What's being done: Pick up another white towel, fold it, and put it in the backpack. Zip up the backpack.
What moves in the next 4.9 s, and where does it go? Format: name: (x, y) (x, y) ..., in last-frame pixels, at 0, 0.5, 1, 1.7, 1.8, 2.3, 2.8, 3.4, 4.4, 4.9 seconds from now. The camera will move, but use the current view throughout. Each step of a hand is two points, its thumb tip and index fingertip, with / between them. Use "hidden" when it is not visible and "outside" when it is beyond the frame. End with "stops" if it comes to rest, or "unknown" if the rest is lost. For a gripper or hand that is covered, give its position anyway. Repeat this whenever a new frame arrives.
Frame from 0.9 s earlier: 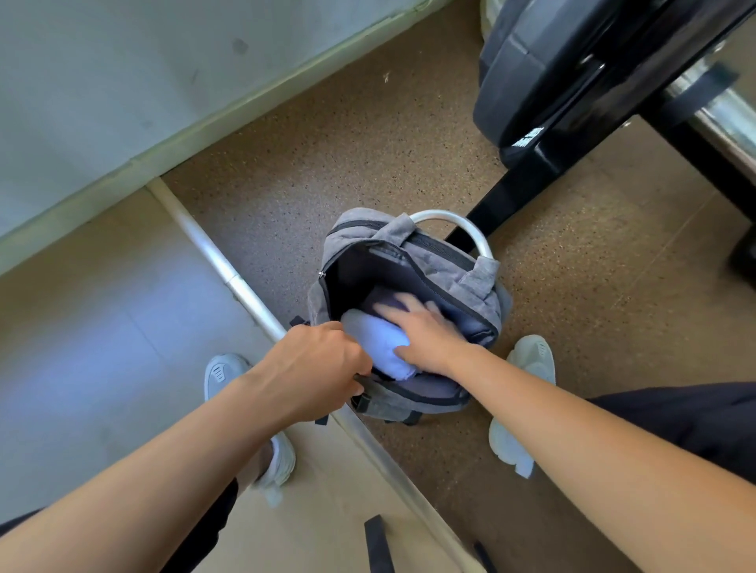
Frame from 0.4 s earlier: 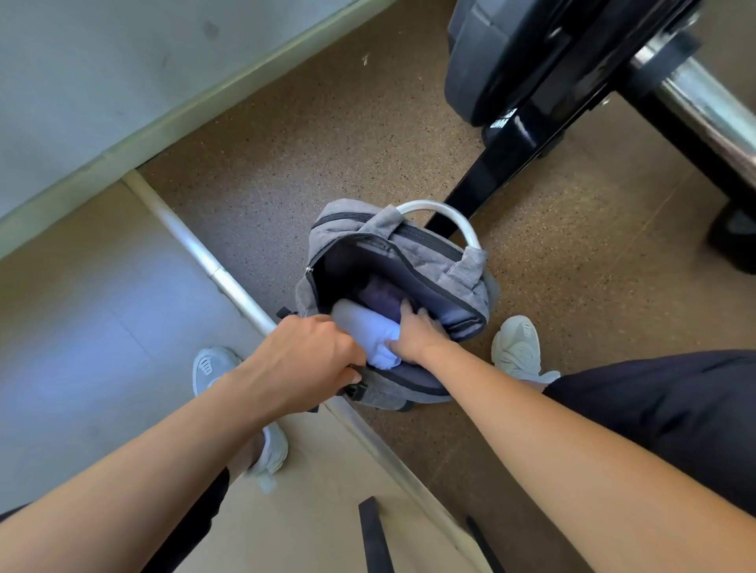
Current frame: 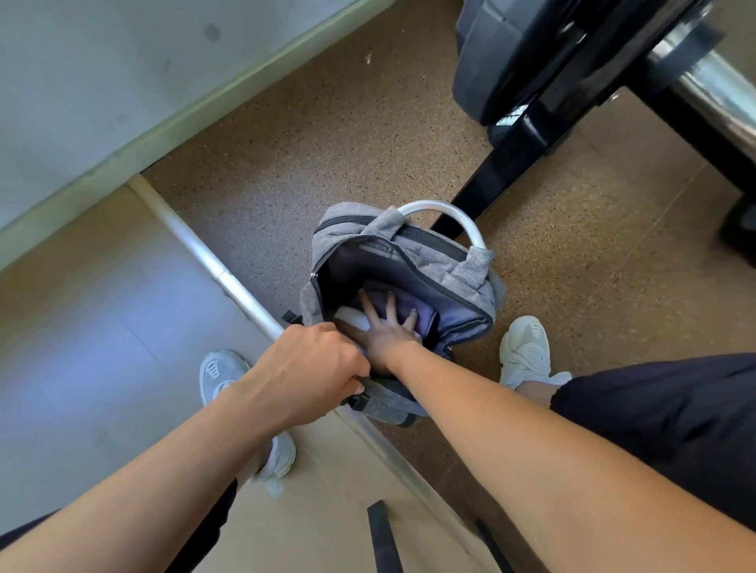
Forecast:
folded white towel: (360, 324) (378, 332) (378, 332) hidden hidden hidden hidden hidden hidden hidden
gray backpack: (402, 311) (400, 306) (395, 301) (379, 294) (380, 294) (379, 296) (381, 298) (391, 296) (374, 291) (379, 292)
left hand: (348, 390)/(338, 385) (356, 371)/(349, 371) (370, 332)/(360, 336) (290, 266)/(301, 261) (295, 264)/(300, 270) (302, 271)/(305, 279) (274, 267)/(277, 289) (302, 234)/(300, 272) (284, 281)/(292, 257) (275, 272)/(274, 280)
right hand: (361, 350)/(348, 299) (399, 352)/(385, 330) (432, 296)/(440, 248) (437, 289)/(446, 283) (436, 292)/(448, 286) (436, 303)/(446, 294) (440, 293)/(448, 282) (438, 298)/(448, 289) (291, 241)/(287, 245) (358, 246)/(352, 249)

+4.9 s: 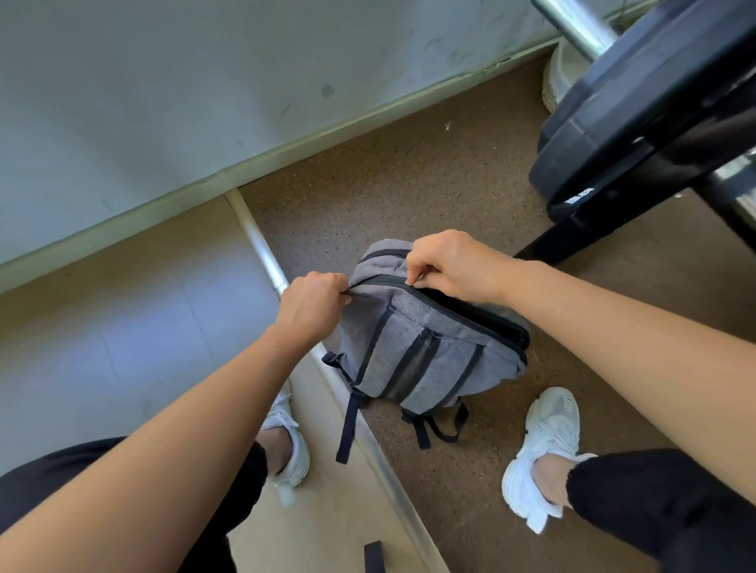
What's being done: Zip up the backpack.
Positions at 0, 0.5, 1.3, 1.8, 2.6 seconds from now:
left hand: (341, 292)/(338, 298) (366, 295)/(362, 275) (443, 310)/(441, 305) (483, 339)/(502, 308) (494, 332)/(492, 327)
right hand: (420, 285)/(415, 286) (479, 318)/(475, 318) (543, 349)/(545, 346) (533, 372)/(527, 366) (503, 376)/(499, 369)

